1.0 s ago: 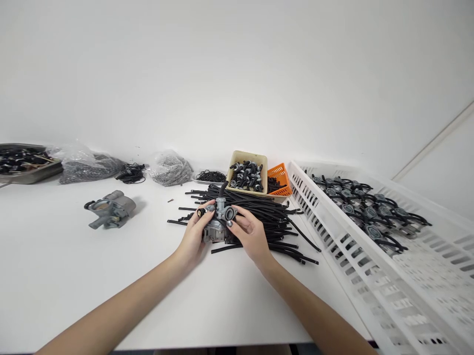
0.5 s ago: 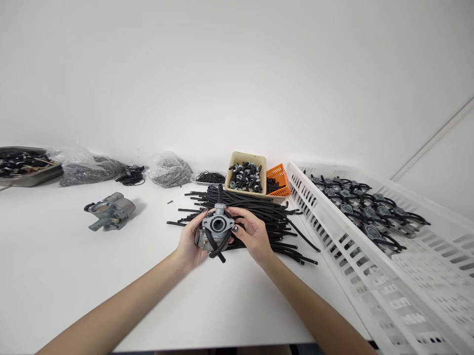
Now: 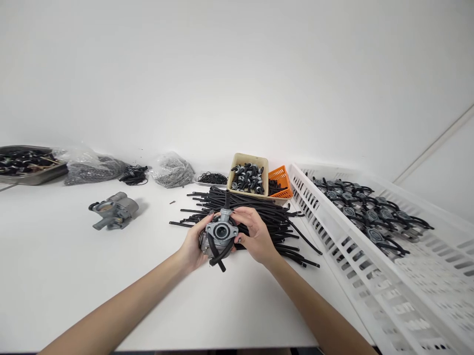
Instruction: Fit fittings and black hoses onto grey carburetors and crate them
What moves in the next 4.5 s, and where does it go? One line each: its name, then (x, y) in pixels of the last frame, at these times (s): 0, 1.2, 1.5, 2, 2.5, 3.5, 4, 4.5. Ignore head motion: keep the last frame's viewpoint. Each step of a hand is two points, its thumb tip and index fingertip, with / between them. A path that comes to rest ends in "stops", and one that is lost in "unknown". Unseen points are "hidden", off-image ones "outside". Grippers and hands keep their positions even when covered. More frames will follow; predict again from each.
grey carburetor with black hoses: (220, 237) (222, 231) (222, 229) (228, 248) (227, 248) (222, 223) (261, 217) (328, 231)
left hand: (217, 214)/(229, 218) (216, 213)/(225, 215) (215, 212)/(226, 214) (226, 224)/(237, 227) (226, 225)/(237, 229) (216, 225)/(214, 205) (212, 224)/(209, 198) (228, 230)/(228, 218)
right hand: (232, 236)/(230, 213) (234, 231)/(234, 211) (234, 229)/(234, 212) (245, 215)/(239, 216) (246, 215)/(239, 220) (220, 243)/(229, 208) (253, 237)/(270, 206) unknown

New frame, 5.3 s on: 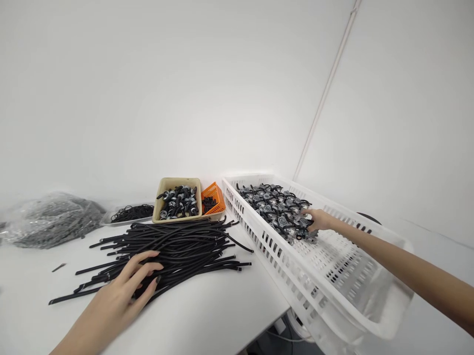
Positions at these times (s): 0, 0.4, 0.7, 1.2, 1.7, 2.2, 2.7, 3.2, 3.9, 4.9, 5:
left hand: (158, 282)/(162, 271) (157, 281)/(162, 271) (157, 281)/(163, 272) (161, 283)/(165, 273) (161, 285)/(165, 275) (160, 285)/(165, 276) (161, 286)/(166, 276) (162, 286)/(167, 277) (161, 286)/(167, 276) (157, 287)/(167, 283) (156, 287)/(166, 283)
right hand: (310, 230)/(301, 216) (308, 231)/(299, 217) (300, 227)/(294, 214) (298, 226)/(292, 213) (307, 231)/(298, 211) (301, 231)/(295, 214) stops

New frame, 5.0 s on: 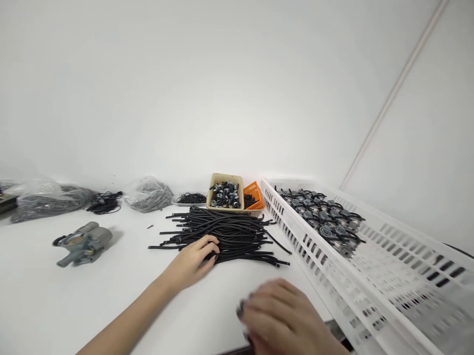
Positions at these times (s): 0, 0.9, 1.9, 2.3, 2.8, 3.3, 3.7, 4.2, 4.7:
grey carburetor: (87, 244) (87, 244) (87, 244) (87, 244) (85, 248) (213, 294) (234, 282) (232, 273) (217, 261)
metal cap fitting with black elbow: hidden hidden (224, 235) (222, 236) (224, 233) (227, 231) (235, 224) (239, 219) (227, 230)
left hand: (212, 255)/(218, 255) (207, 248)/(212, 248) (192, 247)/(192, 253) (88, 249)/(49, 270) (82, 254)/(67, 278) (215, 266)/(199, 293) (243, 275)/(233, 269) (237, 294)/(241, 259) (226, 254)/(223, 245)

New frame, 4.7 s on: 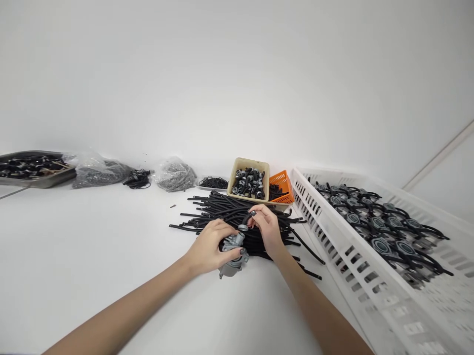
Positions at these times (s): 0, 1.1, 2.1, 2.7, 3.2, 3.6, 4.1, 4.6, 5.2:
right hand: (251, 213)/(250, 213) (250, 221)/(259, 226) (241, 226)/(241, 229) (238, 227)/(252, 232) (237, 228)/(244, 230) (239, 227)/(237, 232) (242, 239)/(236, 232) (242, 238)/(237, 231) (242, 239)/(241, 233)

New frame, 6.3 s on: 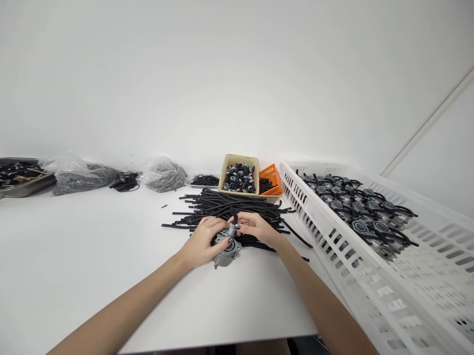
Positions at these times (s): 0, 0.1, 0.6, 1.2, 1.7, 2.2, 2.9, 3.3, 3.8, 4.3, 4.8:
right hand: (235, 228)/(230, 225) (235, 228)/(229, 226) (234, 229)/(230, 226) (231, 229)/(238, 226) (233, 221)/(241, 225) (234, 227)/(232, 224) (235, 229)/(230, 225) (234, 230)/(230, 226) (230, 232)/(241, 227) (228, 229)/(231, 220) (237, 226)/(235, 227)

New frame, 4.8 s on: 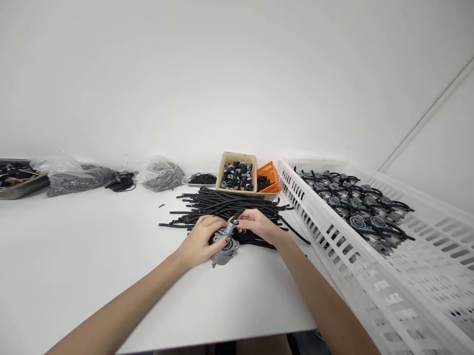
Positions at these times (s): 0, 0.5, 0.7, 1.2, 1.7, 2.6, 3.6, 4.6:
right hand: (233, 224)/(231, 225) (236, 230)/(236, 225) (233, 230)/(237, 225) (224, 227)/(226, 225) (235, 229)/(236, 227) (227, 229)/(224, 224) stops

